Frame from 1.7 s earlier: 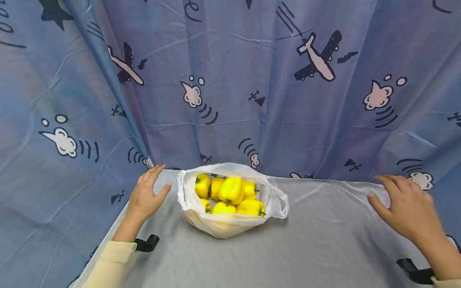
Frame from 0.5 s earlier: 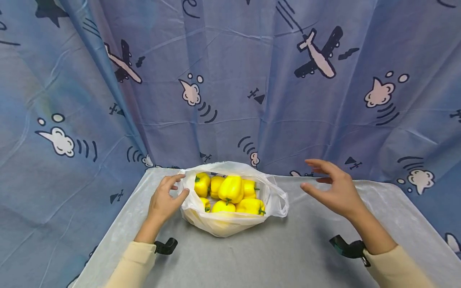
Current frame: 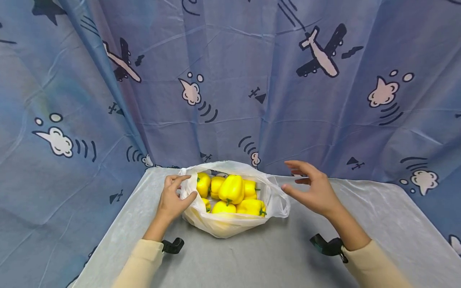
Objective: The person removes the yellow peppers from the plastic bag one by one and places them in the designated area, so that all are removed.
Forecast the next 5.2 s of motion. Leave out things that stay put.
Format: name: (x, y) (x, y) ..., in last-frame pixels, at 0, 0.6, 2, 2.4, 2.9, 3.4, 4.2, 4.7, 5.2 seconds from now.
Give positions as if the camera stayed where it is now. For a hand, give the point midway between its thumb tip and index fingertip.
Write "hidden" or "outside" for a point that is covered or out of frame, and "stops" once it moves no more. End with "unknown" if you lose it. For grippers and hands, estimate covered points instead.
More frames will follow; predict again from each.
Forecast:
yellow bell pepper: (232, 189) (232, 189) (231, 189) (231, 189) (231, 188) (231, 186) (233, 187) (238, 188) (247, 187)
right hand: (291, 174) (268, 178) (238, 187) (237, 188) (238, 187) (237, 186) (241, 189) (246, 189) (255, 187)

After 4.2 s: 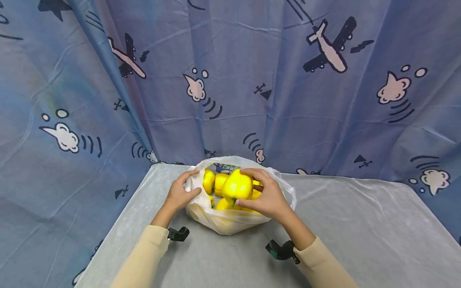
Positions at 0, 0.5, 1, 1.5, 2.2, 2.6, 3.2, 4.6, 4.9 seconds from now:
yellow bell pepper: (238, 185) (242, 185) (251, 185) (257, 184) (268, 182) (279, 183) (294, 186) (311, 187) (316, 188)
right hand: (245, 186) (250, 187) (260, 185) (266, 184) (278, 182) (289, 183) (303, 186) (321, 185) (325, 186)

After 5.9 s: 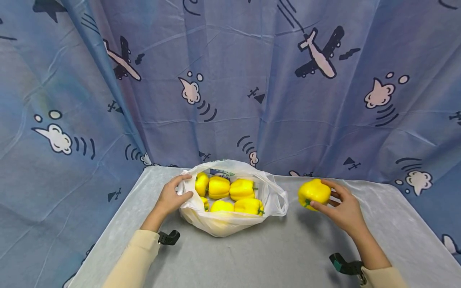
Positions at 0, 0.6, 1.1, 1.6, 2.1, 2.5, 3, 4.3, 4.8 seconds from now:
right hand: (324, 191) (325, 192) (323, 196) (322, 198) (321, 199) (322, 200) (325, 199) (300, 183) (276, 183)

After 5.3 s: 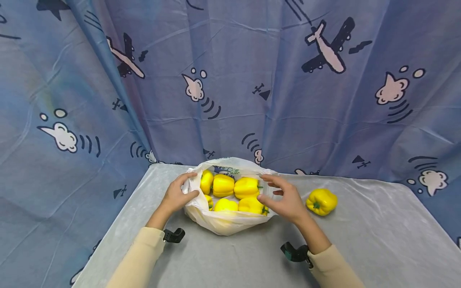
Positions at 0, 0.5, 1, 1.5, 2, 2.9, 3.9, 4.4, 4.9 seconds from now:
yellow bell pepper: (253, 206) (253, 206) (253, 206) (252, 205) (252, 205) (252, 204) (253, 200) (255, 196) (257, 191)
right hand: (267, 185) (259, 193) (257, 197) (257, 199) (258, 200) (257, 199) (259, 193) (261, 189) (263, 184)

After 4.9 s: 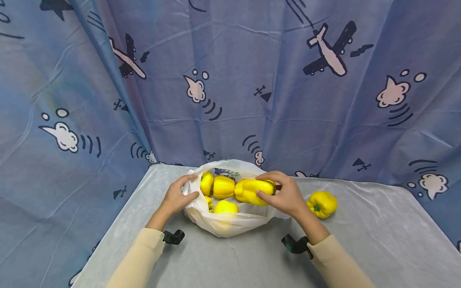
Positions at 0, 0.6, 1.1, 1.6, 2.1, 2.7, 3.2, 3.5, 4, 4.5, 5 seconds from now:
yellow bell pepper: (258, 193) (265, 188) (271, 186) (279, 183) (290, 180) (303, 179) (312, 179) (320, 179) (336, 182) (348, 187) (358, 197)
right hand: (264, 186) (271, 181) (277, 179) (286, 175) (299, 172) (311, 171) (321, 171) (330, 170) (346, 174) (357, 180) (368, 190)

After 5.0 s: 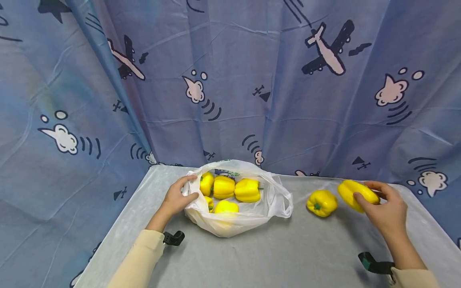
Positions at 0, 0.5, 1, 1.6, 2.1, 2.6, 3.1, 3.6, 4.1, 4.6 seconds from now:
yellow bell pepper: (357, 196) (362, 203) (362, 206) (360, 207) (357, 208) (357, 207) (358, 206) (360, 206) (357, 201) (357, 201)
right hand: (368, 188) (372, 197) (373, 199) (369, 200) (366, 201) (366, 201) (368, 198) (369, 195) (357, 187) (346, 181)

